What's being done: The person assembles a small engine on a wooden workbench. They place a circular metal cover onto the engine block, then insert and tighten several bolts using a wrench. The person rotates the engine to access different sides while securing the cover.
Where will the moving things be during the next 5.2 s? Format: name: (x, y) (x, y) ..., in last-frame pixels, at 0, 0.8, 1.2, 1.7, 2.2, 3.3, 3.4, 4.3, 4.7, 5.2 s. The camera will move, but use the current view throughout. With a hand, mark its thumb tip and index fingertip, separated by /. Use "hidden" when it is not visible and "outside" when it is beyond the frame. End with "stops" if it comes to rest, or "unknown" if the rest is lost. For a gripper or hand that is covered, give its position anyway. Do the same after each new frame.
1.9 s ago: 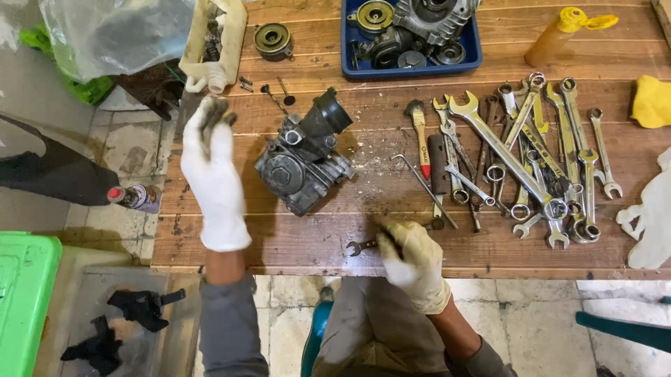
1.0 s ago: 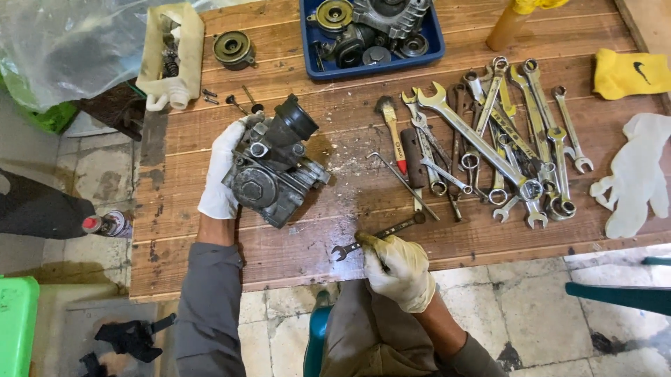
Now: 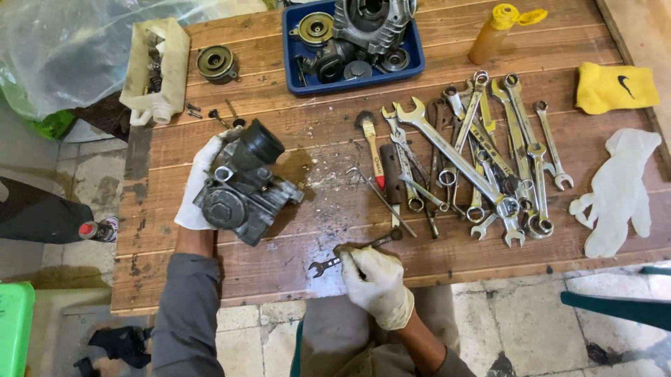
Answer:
grey engine cylinder head with intake pipe: (243, 191) (243, 196) (245, 195) (247, 195) (247, 188) (258, 155) (265, 156) (256, 157) stops
left hand: (230, 141)/(247, 135) (225, 150)/(247, 142) (215, 157)/(242, 140) (224, 168)/(237, 147) (215, 154)/(230, 149) (205, 168)/(209, 162) (207, 168)/(210, 162) (198, 163)/(204, 152) (199, 162)/(206, 153) (203, 159)/(209, 151)
right hand: (345, 254)/(354, 269) (331, 255)/(345, 265) (326, 256)/(340, 264) (328, 261)/(321, 248) (220, 261)/(282, 190) (273, 201)/(298, 141) (283, 209)/(308, 154) (308, 228)/(306, 207) (307, 228)/(304, 211) (307, 228)/(303, 214)

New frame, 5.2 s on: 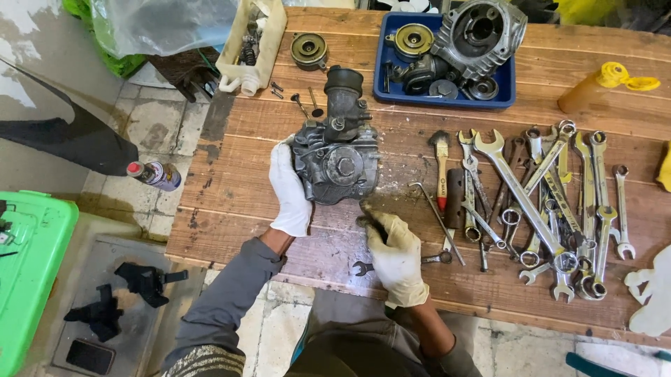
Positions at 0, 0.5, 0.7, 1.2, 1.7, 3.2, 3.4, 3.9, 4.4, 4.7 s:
left hand: (287, 141)/(293, 135) (287, 143)/(291, 138) (286, 142)/(292, 138) (286, 143)/(292, 137) (288, 146)/(294, 140) (289, 146)/(294, 140) (289, 146)/(294, 139) (266, 145)/(266, 127) (343, 134)/(334, 108) (346, 127)/(339, 113)
right hand: (365, 230)/(367, 217) (367, 230)/(368, 219) (365, 229)/(367, 219) (363, 230)/(365, 221) (361, 232)/(361, 220) (361, 236)/(356, 218) (361, 235)/(358, 219) (361, 240)/(356, 223) stops

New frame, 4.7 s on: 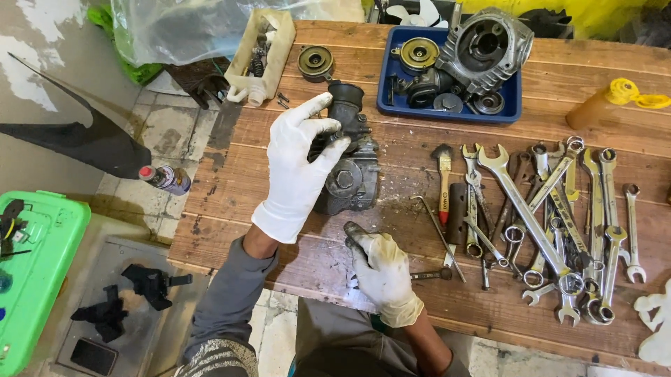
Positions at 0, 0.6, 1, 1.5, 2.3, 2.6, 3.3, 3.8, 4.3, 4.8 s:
left hand: (343, 140)/(337, 126) (342, 135)/(341, 125) (348, 132)/(343, 127) (325, 129)/(332, 125) (342, 137)/(340, 123) (333, 135)/(337, 124) (300, 141)/(307, 125) (302, 142)/(310, 131) (303, 144)/(310, 135) (281, 142)/(289, 133)

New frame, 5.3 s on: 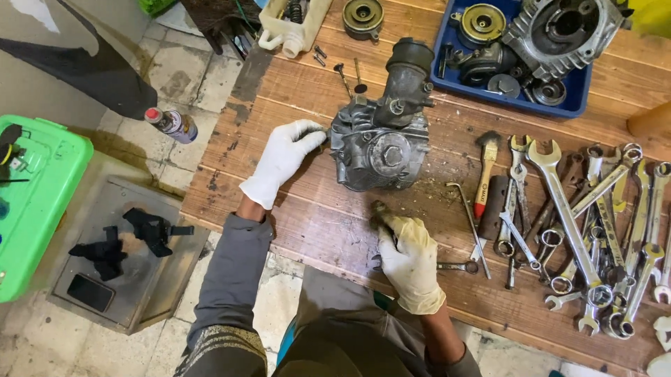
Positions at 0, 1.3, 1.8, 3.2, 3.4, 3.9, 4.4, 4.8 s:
grey engine cylinder head with intake pipe: (383, 134) (407, 136) (403, 137) (394, 139) (395, 140) (380, 142) stops
largest silver combination wrench: (570, 223) (570, 223) (569, 212) (570, 211) (571, 213) (568, 212) (558, 213) (559, 222)
left hand: (323, 137)/(326, 130) (416, 173)/(389, 90) (415, 179)/(385, 96) (402, 190)/(374, 96) (401, 190)/(375, 96) (315, 135)/(326, 96) (329, 135)/(337, 101) (330, 135)/(338, 102)
right hand: (381, 229)/(384, 224) (435, 238)/(428, 221) (578, 229)/(586, 206) (573, 220)/(579, 218) (568, 217)/(580, 212) (561, 217)/(582, 209) (556, 219)/(575, 208) (530, 229)/(566, 198)

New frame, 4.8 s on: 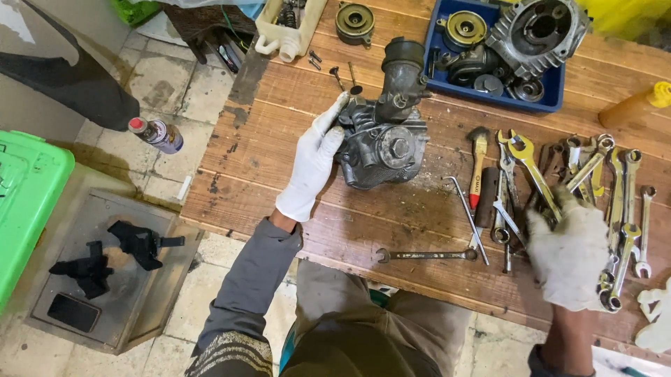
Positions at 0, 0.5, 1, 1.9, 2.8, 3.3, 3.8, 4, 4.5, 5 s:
grey engine cylinder head with intake pipe: (384, 136) (384, 136) (386, 134) (381, 134) (364, 153) (363, 148) (367, 153) (374, 162) (372, 164) (363, 157)
left hand: (340, 129)/(344, 99) (345, 128)/(345, 97) (348, 131)/(345, 92) (380, 149)/(333, 94) (356, 142)/(324, 133) (337, 149)/(325, 141) (349, 148)/(346, 144) (351, 151)/(353, 150) (346, 147)/(349, 141) (341, 135)/(347, 130)
right hand: (525, 213)/(555, 183) (427, 195)/(450, 164) (425, 161)/(420, 152) (409, 141)/(409, 126) (381, 134)/(383, 142) (378, 122)/(384, 129) (378, 136)/(391, 144) (396, 149)/(413, 166) (392, 163)/(409, 184) (379, 178)/(397, 184)

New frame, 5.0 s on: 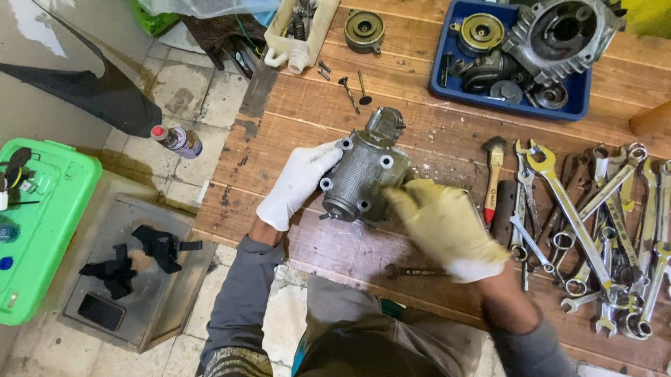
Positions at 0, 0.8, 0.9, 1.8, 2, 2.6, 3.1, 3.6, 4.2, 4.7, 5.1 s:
grey engine cylinder head with intake pipe: (366, 174) (362, 170) (362, 172) (381, 187) (381, 187) (381, 187) (381, 187) (383, 172) (389, 211) (380, 185) (380, 178)
circular metal cover: (364, 30) (353, 20) (354, 21) (453, 153) (477, 227) (479, 289) (459, 295) (460, 290) (498, 307) (477, 293) (466, 288)
left hand: (343, 152)/(350, 146) (323, 128)/(339, 133) (323, 129)/(340, 133) (310, 132)/(298, 92) (416, 229)/(375, 129) (463, 294)/(456, 236) (423, 267)/(403, 189) (386, 200)/(353, 152) (373, 198)/(370, 150) (368, 149)/(373, 159) (367, 144)/(358, 153)
right hand: (380, 198)/(401, 203) (335, 55)/(360, 2) (342, 53)/(357, 17) (424, 181)/(478, 72) (435, 218)/(538, 155) (522, 285)/(504, 230) (507, 267)/(445, 254) (454, 304)/(476, 270) (541, 316)/(489, 266) (463, 296)/(472, 262) (492, 308)/(466, 246)

